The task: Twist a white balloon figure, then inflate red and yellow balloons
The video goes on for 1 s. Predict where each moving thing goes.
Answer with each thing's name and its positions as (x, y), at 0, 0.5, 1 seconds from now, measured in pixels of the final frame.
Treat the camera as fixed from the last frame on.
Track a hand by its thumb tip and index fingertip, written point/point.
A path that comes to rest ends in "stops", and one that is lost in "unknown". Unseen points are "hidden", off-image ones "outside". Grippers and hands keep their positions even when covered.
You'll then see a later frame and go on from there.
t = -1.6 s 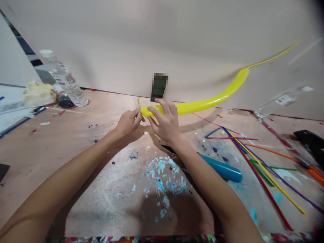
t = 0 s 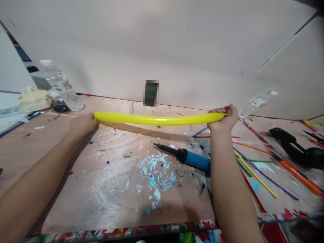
long yellow balloon: (159, 122) (154, 135) (156, 130)
right hand: (228, 104)/(227, 108) (215, 105)/(216, 116) (215, 104)/(213, 113)

